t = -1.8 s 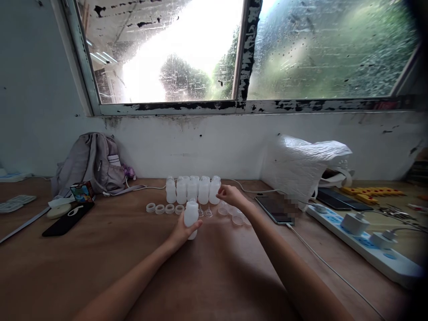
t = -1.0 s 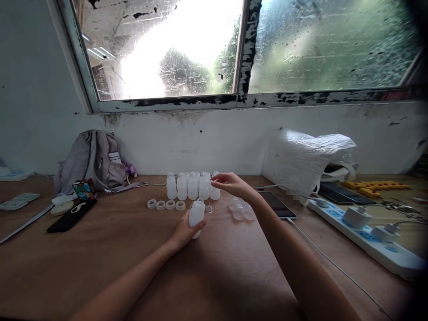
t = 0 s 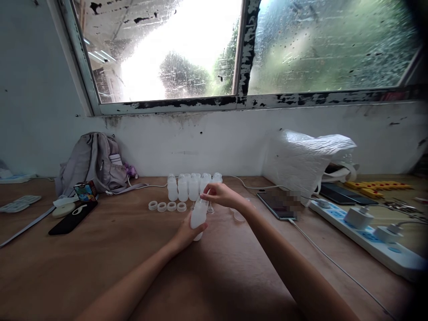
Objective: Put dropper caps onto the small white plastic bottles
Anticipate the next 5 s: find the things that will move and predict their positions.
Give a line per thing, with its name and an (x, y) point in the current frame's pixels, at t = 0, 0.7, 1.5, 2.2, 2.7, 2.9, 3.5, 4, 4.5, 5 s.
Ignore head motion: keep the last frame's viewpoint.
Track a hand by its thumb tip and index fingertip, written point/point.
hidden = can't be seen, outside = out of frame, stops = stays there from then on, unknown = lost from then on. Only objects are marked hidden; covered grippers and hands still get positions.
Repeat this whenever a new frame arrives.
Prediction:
white plastic bottle with nipple top: (199, 218) (198, 219) (195, 217) (192, 214) (180, 212) (180, 214) (200, 217) (193, 213) (204, 197) (230, 182)
clear dome cap: (204, 197) (202, 198) (196, 194) (205, 205) (198, 210) (198, 212) (211, 203) (195, 194) (209, 180) (233, 170)
left hand: (206, 224)/(203, 212) (206, 223)/(203, 216) (200, 216)/(200, 212) (190, 210)/(190, 202) (167, 200)/(172, 207) (166, 202)/(172, 208) (200, 223)/(200, 217) (192, 213)/(196, 212) (193, 213)/(190, 199) (199, 223)/(199, 210)
right hand: (201, 197)/(205, 197) (200, 199)/(207, 200) (194, 187)/(193, 192) (196, 189)/(195, 201) (193, 193)/(191, 203) (191, 194)/(190, 205) (206, 183)/(207, 189) (196, 189)/(198, 187) (210, 178)/(211, 176) (232, 169)/(237, 167)

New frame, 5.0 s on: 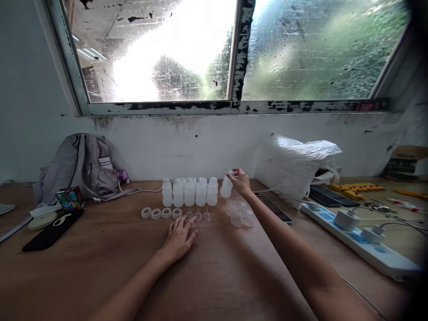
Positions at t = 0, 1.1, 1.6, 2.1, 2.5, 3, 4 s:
white screw collar ring: (177, 213) (177, 213) (177, 213) (177, 214) (180, 216) (192, 229) (191, 227)
left hand: (196, 231)/(196, 217) (197, 235)/(197, 222) (190, 225)/(192, 225) (184, 221)/(184, 211) (183, 220)/(182, 217) (195, 238)/(196, 226) (189, 221)/(189, 224)
right hand: (228, 174)/(233, 171) (224, 182)/(230, 174) (196, 230)/(190, 224) (200, 225)/(196, 222) (199, 239)/(195, 238) (205, 228)/(201, 224) (198, 231)/(194, 225)

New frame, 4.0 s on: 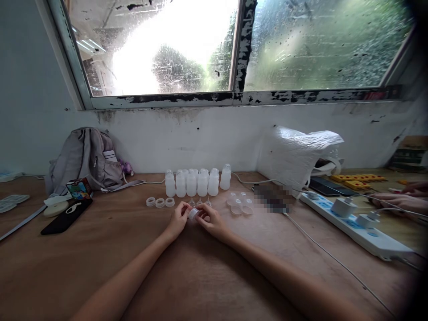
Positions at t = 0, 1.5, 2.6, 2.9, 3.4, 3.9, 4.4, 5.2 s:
left hand: (192, 207)/(192, 210) (195, 216)/(195, 211) (194, 210)/(194, 214) (195, 211)/(194, 215) (195, 212)/(194, 216) (196, 213)/(194, 216) stops

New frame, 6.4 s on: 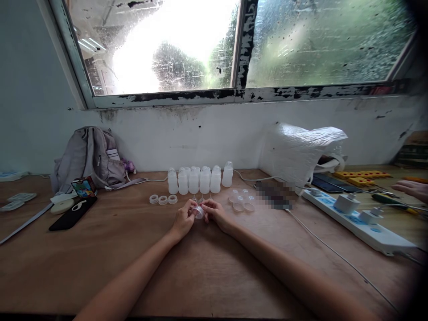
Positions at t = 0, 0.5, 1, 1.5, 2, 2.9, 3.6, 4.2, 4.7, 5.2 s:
white plastic bottle: hidden hidden hidden hidden (216, 168) (199, 211) (193, 207) stops
white screw collar ring: (198, 212) (195, 212) (195, 213) (195, 215) (195, 211) (185, 198) stops
clear silicone nipple: (198, 213) (195, 213) (194, 214) (194, 215) (194, 210) (182, 196) hidden hidden hidden hidden
left hand: (197, 210)/(199, 208) (203, 214)/(198, 206) (199, 215)/(200, 210) (198, 217)/(197, 210) (195, 210)/(195, 208) (181, 195)/(184, 197) (185, 198)/(185, 198) (192, 201)/(189, 194) (190, 203)/(190, 194) (188, 200)/(190, 197)
right hand: (203, 206)/(202, 207) (202, 207)/(202, 209) (211, 191)/(210, 191) (221, 171)/(218, 168) (223, 165)/(221, 164) (189, 204)/(193, 193) (193, 216)/(193, 206) (191, 215)/(194, 205) stops

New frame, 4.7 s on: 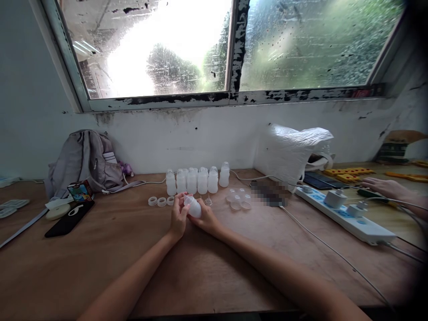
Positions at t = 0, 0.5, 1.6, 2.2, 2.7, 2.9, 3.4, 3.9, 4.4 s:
white plastic bottle: (194, 208) (193, 209) (192, 210) (192, 217) (192, 223) (192, 220) (194, 213) (197, 213) (200, 214)
white screw collar ring: (187, 201) (185, 201) (185, 203) (183, 206) (185, 208) (185, 207) (186, 199) (198, 202) (199, 202)
clear silicone nipple: hidden hidden hidden hidden hidden hidden (182, 193) (198, 197) (199, 196)
left hand: (190, 203)/(190, 194) (187, 200)/(189, 197) (193, 202)/(191, 196) (186, 198)/(186, 200) (188, 202)/(187, 203) (186, 197)/(188, 199) (193, 201)/(194, 198) (203, 213)/(201, 200) (204, 214)/(203, 202)
right hand: (190, 217)/(192, 204) (189, 218)/(191, 204) (189, 219)/(189, 203) (186, 222)/(186, 218) (189, 228)/(187, 224) (186, 220)/(186, 219) (210, 195)/(210, 195) (236, 202)/(232, 196) (234, 201)/(231, 195)

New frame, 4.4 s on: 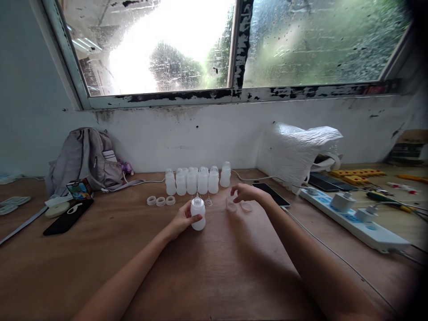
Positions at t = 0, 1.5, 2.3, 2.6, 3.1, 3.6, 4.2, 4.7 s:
white plastic bottle: (198, 216) (202, 217) (201, 218) (199, 221) (190, 220) (192, 224) (188, 207) (218, 159)
white screw collar ring: (197, 203) (202, 203) (200, 204) (198, 206) (190, 201) (193, 207) (190, 197) (222, 151)
clear dome cap: (231, 199) (201, 197) (197, 200) (193, 202) (187, 195) (192, 203) (192, 194) (223, 147)
left hand: (202, 216)/(202, 203) (207, 219)/(208, 204) (209, 230)/(206, 215) (206, 229)/(203, 220) (197, 220)/(196, 218) (199, 225)/(198, 222) (195, 212)/(187, 201) (189, 209)/(189, 196)
right hand: (235, 202)/(231, 196) (203, 202)/(202, 198) (199, 202)/(199, 199) (191, 202)/(194, 201) (189, 190)/(188, 193) (197, 192)/(194, 193) (195, 193)/(191, 188) (221, 146)/(222, 143)

